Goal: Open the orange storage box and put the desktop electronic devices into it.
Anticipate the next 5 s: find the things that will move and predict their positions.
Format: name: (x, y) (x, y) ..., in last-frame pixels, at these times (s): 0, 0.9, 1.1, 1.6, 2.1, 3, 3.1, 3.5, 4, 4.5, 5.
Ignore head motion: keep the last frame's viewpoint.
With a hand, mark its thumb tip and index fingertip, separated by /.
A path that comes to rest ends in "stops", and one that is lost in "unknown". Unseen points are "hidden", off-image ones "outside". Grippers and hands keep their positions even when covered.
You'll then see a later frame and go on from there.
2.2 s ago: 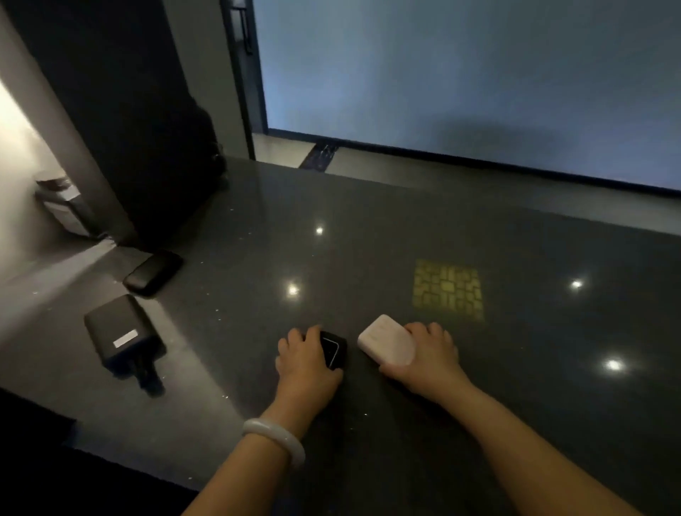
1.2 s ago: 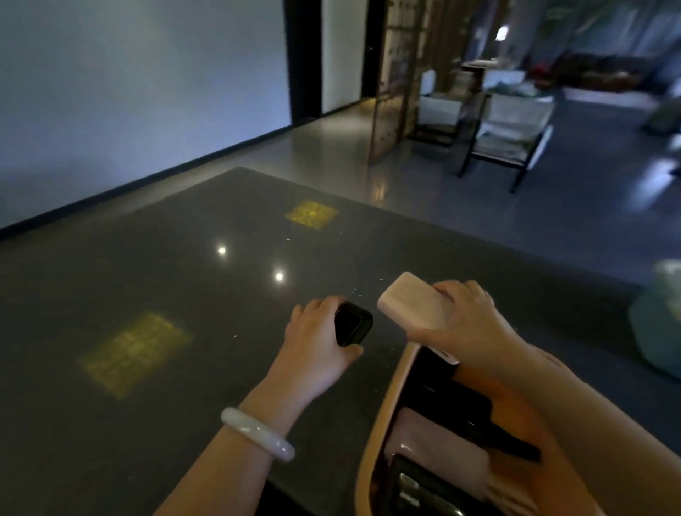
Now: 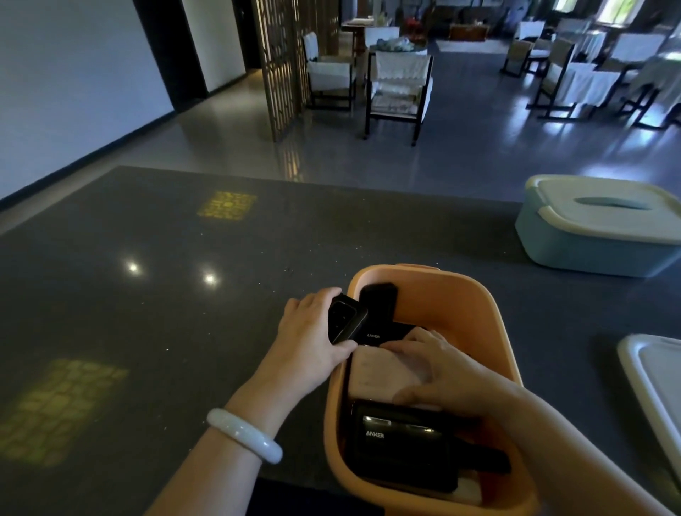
small black power bank with outlined display: (344, 318) (390, 310) (406, 297) (416, 301) (415, 303) (416, 302) (417, 301) hidden hidden hidden hidden
left hand: (357, 340)/(342, 280) (402, 333)/(386, 267) (386, 310)/(359, 262) (362, 311)/(358, 310) (361, 311)/(359, 308) (361, 312)/(358, 310) (360, 311)/(359, 309) (352, 310)/(338, 299) (180, 455)/(112, 417) outside unknown
right hand: (391, 399)/(377, 339) (410, 303)/(399, 307) (435, 287)/(427, 288) (433, 289)/(427, 283) (436, 290)/(433, 291) (434, 298)/(435, 301) (429, 305)/(429, 304) (403, 298)/(396, 287) (197, 440)/(166, 384) outside unknown

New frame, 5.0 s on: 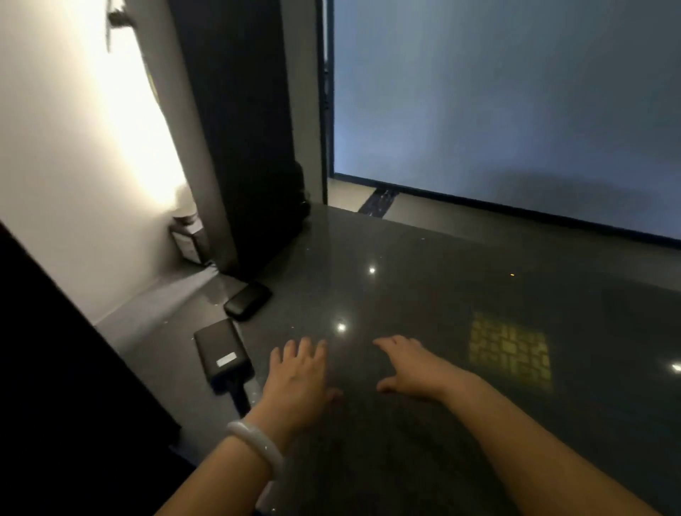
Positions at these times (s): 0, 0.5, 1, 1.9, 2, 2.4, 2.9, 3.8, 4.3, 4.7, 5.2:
black power bank with white label and strap: (222, 352) (217, 341) (220, 338) (397, 367) (468, 391) outside hidden hidden hidden hidden hidden
small rounded black power bank: (247, 300) (247, 300) (244, 305) (475, 366) (562, 405) hidden hidden hidden hidden hidden hidden
left hand: (343, 387)/(324, 333) (255, 341)/(200, 329) (249, 333)/(195, 321) (413, 388)/(393, 332) (485, 418)/(464, 347) outside unknown
right hand: (374, 385)/(375, 337) (267, 333)/(268, 296) (252, 311)/(243, 283) (463, 381)/(489, 354) (545, 421)/(579, 393) unknown

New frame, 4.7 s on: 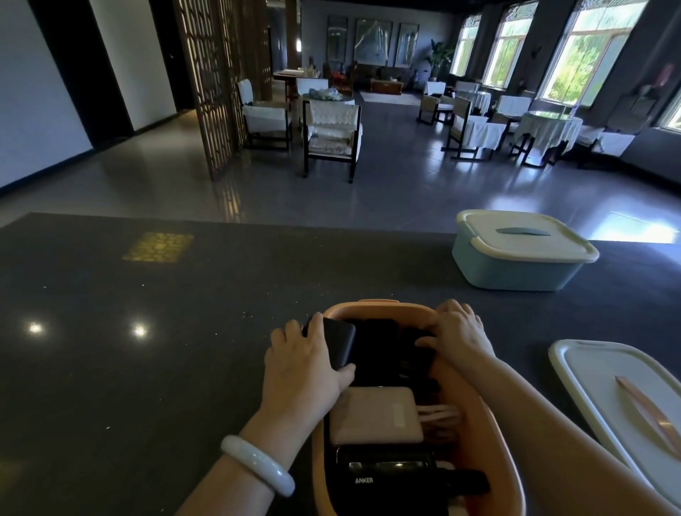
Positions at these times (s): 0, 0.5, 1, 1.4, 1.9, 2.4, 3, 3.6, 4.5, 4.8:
black power bank with white label and strap: (333, 344) (333, 345) (332, 346) (333, 345) (334, 346) (335, 346) (366, 355) (361, 337) (367, 364) (367, 364)
left hand: (357, 357)/(319, 301) (358, 357)/(319, 302) (357, 357)/(318, 302) (357, 358)/(319, 302) (357, 358)/(319, 303) (358, 358)/(322, 303) (367, 328)/(347, 300) (336, 316)/(334, 307) (328, 338)/(324, 324) (329, 335)/(326, 325)
right hand: (414, 338)/(419, 326) (420, 336)/(419, 320) (424, 343)/(421, 320) (429, 356)/(411, 325) (429, 338)/(405, 322) (401, 321)/(399, 314) (382, 333)/(366, 333) (355, 375)/(366, 321) (379, 373)/(361, 335) (377, 373)/(367, 332)

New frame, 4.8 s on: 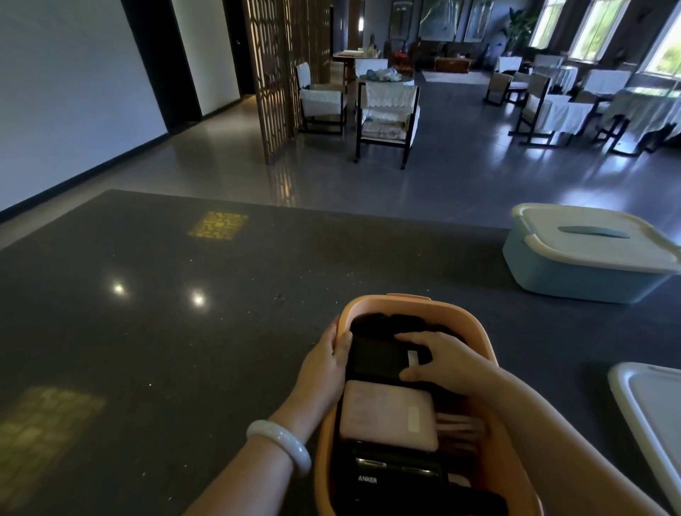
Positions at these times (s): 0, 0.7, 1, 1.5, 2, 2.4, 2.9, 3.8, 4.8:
cream lid with orange handle: (653, 420) (653, 420) (653, 420) (653, 420) (653, 420) (653, 420) (653, 420) (653, 420) outside
left hand: (349, 326)/(349, 315) (347, 329)/(341, 317) (345, 327)/(338, 316) (346, 327)/(338, 316) (347, 328)/(343, 316) (345, 327)/(336, 314) (346, 327)/(338, 315) (384, 356)/(365, 313) outside/(643, 432)
right hand: (397, 371)/(392, 327) (398, 371)/(387, 331) (399, 372)/(386, 331) (398, 372)/(386, 331) (397, 372)/(390, 327) (427, 435)/(425, 400) (442, 474)/(419, 393) (425, 379)/(432, 337) outside

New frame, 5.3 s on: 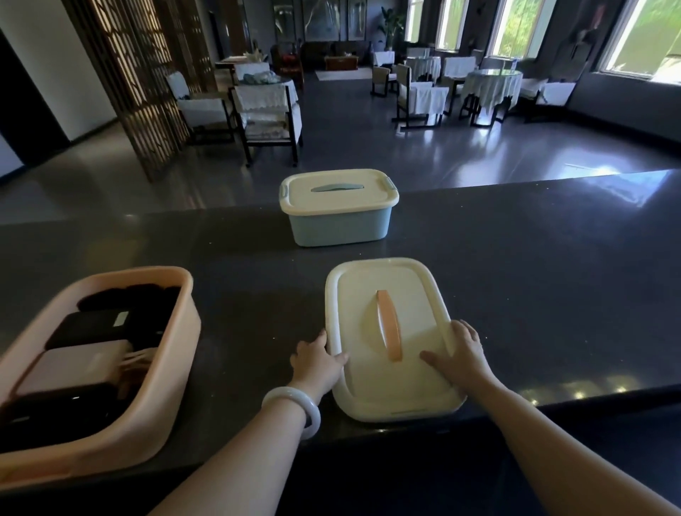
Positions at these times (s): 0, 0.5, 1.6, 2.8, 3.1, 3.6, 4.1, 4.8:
cream lid with orange handle: (390, 333) (65, 311) outside outside outside outside outside outside
left hand: (346, 349)/(324, 327) (128, 293)/(134, 290) (8, 362)/(15, 341) (48, 382)/(65, 339) (47, 383)/(67, 340) (115, 312)/(113, 278) (117, 319)/(118, 288) (119, 318)/(120, 287)
right hand: (421, 355)/(450, 323) (259, 290)/(280, 275) (165, 350)/(172, 333) outside/(39, 382) outside/(41, 382) (105, 290)/(125, 269) (116, 281)/(146, 284) (126, 266)/(126, 272)

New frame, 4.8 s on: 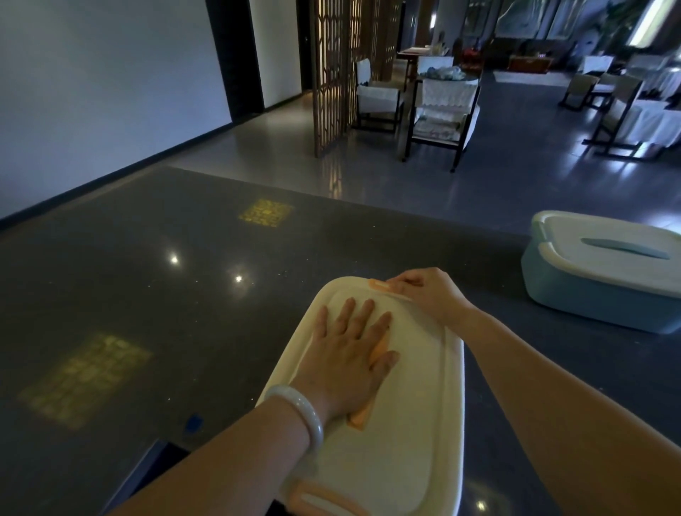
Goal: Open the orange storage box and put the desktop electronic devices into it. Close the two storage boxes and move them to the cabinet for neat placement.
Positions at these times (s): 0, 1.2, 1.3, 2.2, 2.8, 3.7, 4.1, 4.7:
cream lid with orange handle: (369, 388) (390, 437) (385, 437) outside hidden hidden hidden hidden
orange storage box: (325, 501) (383, 494) (374, 504) outside hidden hidden hidden hidden
left hand: (393, 351)/(389, 310) (276, 385)/(257, 402) (278, 376)/(260, 392) outside unknown
right hand: (390, 282)/(387, 289) (513, 403)/(512, 420) (505, 399)/(505, 428) outside unknown

